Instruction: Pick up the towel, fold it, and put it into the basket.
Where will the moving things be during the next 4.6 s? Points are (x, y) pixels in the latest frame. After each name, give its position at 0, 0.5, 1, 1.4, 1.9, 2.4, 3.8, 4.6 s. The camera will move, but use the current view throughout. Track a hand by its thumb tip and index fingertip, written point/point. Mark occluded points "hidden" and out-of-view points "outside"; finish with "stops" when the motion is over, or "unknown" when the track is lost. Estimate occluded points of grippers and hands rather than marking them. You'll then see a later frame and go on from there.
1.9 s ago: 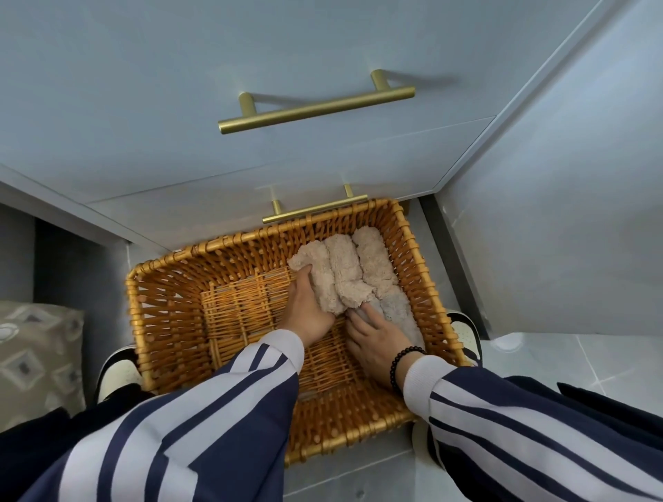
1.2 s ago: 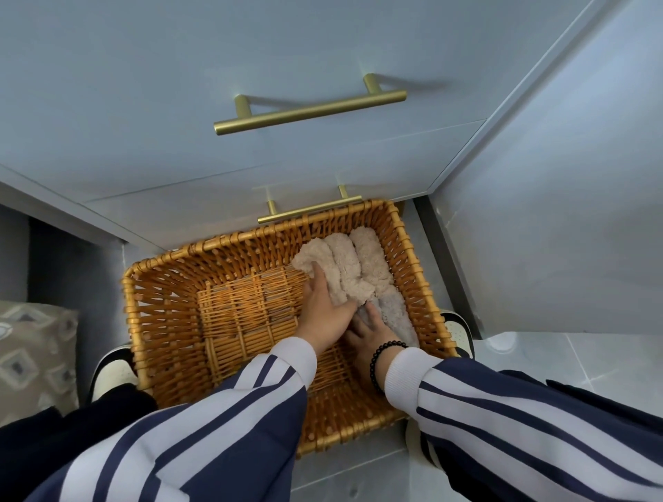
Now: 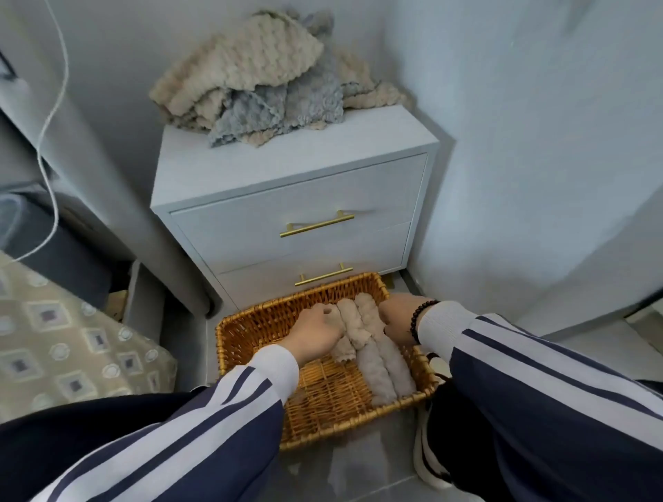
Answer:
beige textured towel: (243, 57) (243, 57) (243, 57) (243, 57) (227, 53) (204, 80) (254, 224) (290, 196)
left hand: (342, 325)/(332, 307) (321, 266)/(314, 235) (263, 182)/(260, 162) (216, 140)/(216, 120) (171, 128)/(175, 108) (193, 145)/(201, 139) (214, 158)/(240, 167) (181, 172)/(174, 154)
right hand: (390, 322)/(395, 328) (363, 252)/(368, 245) (306, 170)/(296, 172) (268, 128)/(258, 109) (223, 87)/(221, 70) (229, 35)/(217, 4) (315, 179)/(328, 184) (380, 153)/(378, 139)

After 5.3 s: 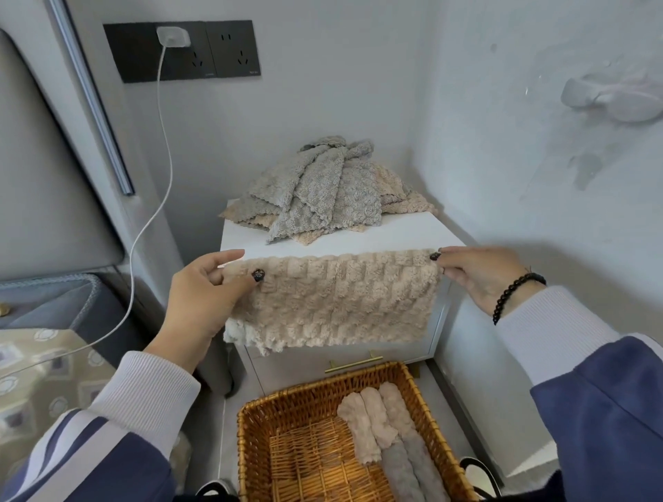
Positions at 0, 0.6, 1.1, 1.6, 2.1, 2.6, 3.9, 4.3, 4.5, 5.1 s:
beige textured towel: (334, 297) (320, 273) (318, 264) (314, 260) (314, 261) (316, 265) (308, 265) (312, 267) (312, 268) (340, 289)
left hand: (257, 277)/(249, 253) (244, 263)/(246, 244) (241, 257)/(244, 243) (246, 258)/(255, 250) (252, 266)/(242, 231) (252, 274)/(241, 228) (277, 248)/(267, 238) (276, 261)/(262, 249) (271, 277)/(258, 273) (259, 280)/(259, 270)
right hand: (432, 261)/(439, 253) (388, 238)/(397, 229) (390, 227)/(389, 217) (373, 237)/(372, 226) (382, 227)/(377, 222) (385, 230)/(382, 226) (330, 245)/(336, 229) (353, 247)/(360, 234) (362, 257)/(376, 247) (408, 244)/(421, 241)

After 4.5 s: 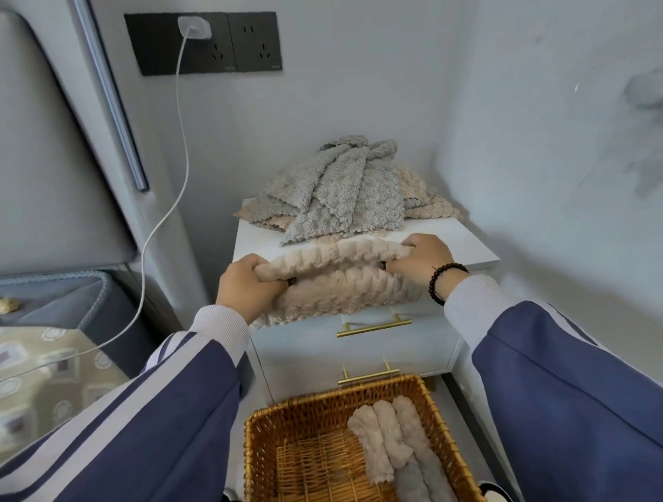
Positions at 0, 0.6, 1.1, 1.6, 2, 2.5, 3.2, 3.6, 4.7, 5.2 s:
beige textured towel: (335, 275) (368, 295) (365, 326) (342, 326) (343, 331) (338, 313) (358, 343) (386, 367) (458, 328) (450, 363)
left hand: (286, 282)/(274, 277) (279, 289)/(278, 277) (295, 298)/(300, 300) (329, 288)/(349, 281) (332, 300)/(352, 287) (308, 281)/(329, 276) (316, 308)/(314, 279) (366, 353)/(361, 330) (394, 361)/(405, 299) (427, 377)/(422, 335)
right hand: (385, 263)/(399, 253) (447, 253)/(455, 249) (446, 255)/(479, 271) (354, 304)/(349, 266) (357, 299)/(349, 261) (375, 300)/(363, 248) (377, 321)/(379, 297) (403, 327)/(397, 284) (542, 347)/(459, 294) (472, 380)/(476, 351)

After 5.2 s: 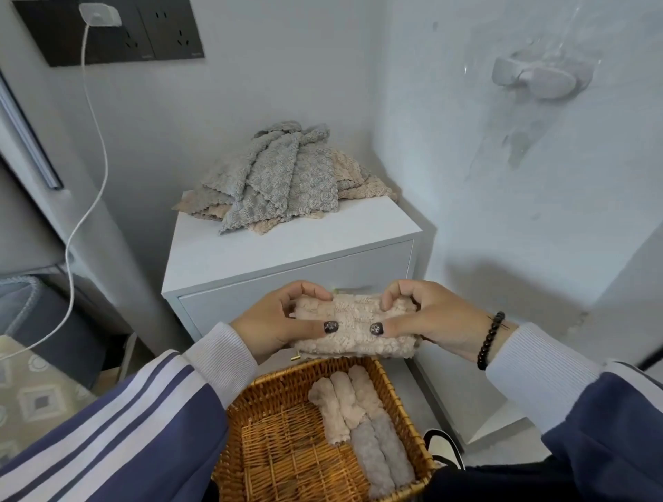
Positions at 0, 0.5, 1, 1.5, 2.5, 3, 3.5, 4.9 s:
beige textured towel: (354, 323) (336, 394) (309, 411) (297, 403) (313, 400) (315, 407) (312, 410) (283, 416)
left hand: (332, 336)/(334, 302) (311, 398)/(318, 372) (290, 416)/(284, 392) (285, 409)/(285, 408) (339, 404)/(309, 396) (337, 406)/(306, 398) (314, 401)/(302, 405) (229, 296)/(231, 283)
right hand: (371, 335)/(378, 311) (354, 415)/(351, 387) (325, 432)/(325, 415) (301, 425)/(308, 416) (325, 451)/(331, 430) (322, 443)/(336, 432) (332, 441)/(332, 444) (300, 279)/(294, 270)

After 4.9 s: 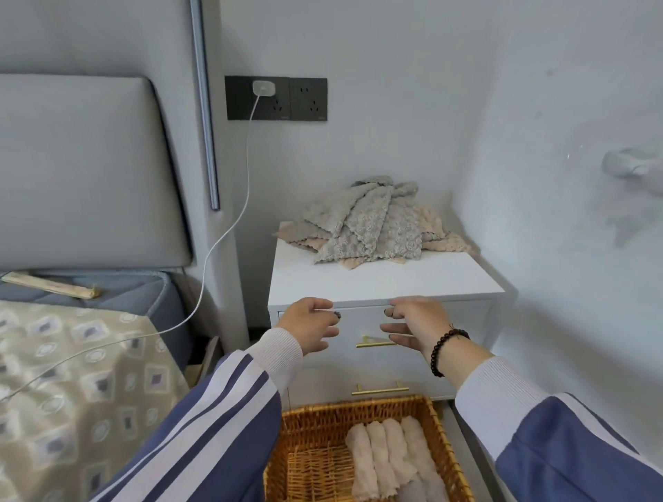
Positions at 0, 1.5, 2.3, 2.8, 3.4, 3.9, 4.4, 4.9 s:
grey textured towel: (378, 225) (390, 244) (398, 305) (390, 321) (387, 302) (360, 334) (354, 311) (346, 298)
left hand: (335, 315)/(333, 304) (342, 284)/(342, 274) (382, 313)/(391, 289) (377, 272)/(396, 274) (364, 328)/(355, 296) (339, 313)/(318, 310) (309, 285)/(297, 257) (288, 266)/(278, 267)
right hand: (392, 312)/(386, 303) (403, 253)/(401, 241) (446, 304)/(444, 297) (419, 285)/(414, 285) (432, 275)/(434, 247) (420, 261)/(450, 279) (430, 274)/(430, 276) (403, 254)/(417, 254)

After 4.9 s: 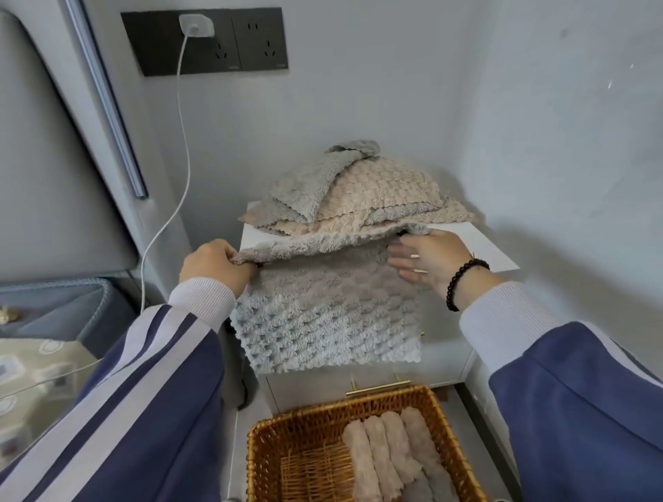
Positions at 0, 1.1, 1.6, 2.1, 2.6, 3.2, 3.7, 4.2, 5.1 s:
grey textured towel: (329, 295) (327, 299) (328, 288) (336, 271) (340, 279) (336, 272) (339, 279) (338, 278) (343, 275)
left hand: (251, 264)/(238, 267) (261, 280)/(237, 283) (270, 274)/(269, 250) (258, 274)/(264, 246) (267, 296)/(279, 266) (250, 266)/(251, 260) (263, 292)/(269, 271) (265, 292)/(264, 258) (315, 265)/(306, 239)
right hand: (396, 237)/(413, 233) (398, 293)/(394, 276) (402, 273)/(393, 246) (404, 249)/(397, 228) (424, 272)/(403, 244) (393, 247)/(392, 222) (419, 268)/(404, 247) (420, 276)/(410, 249) (328, 266)/(320, 256)

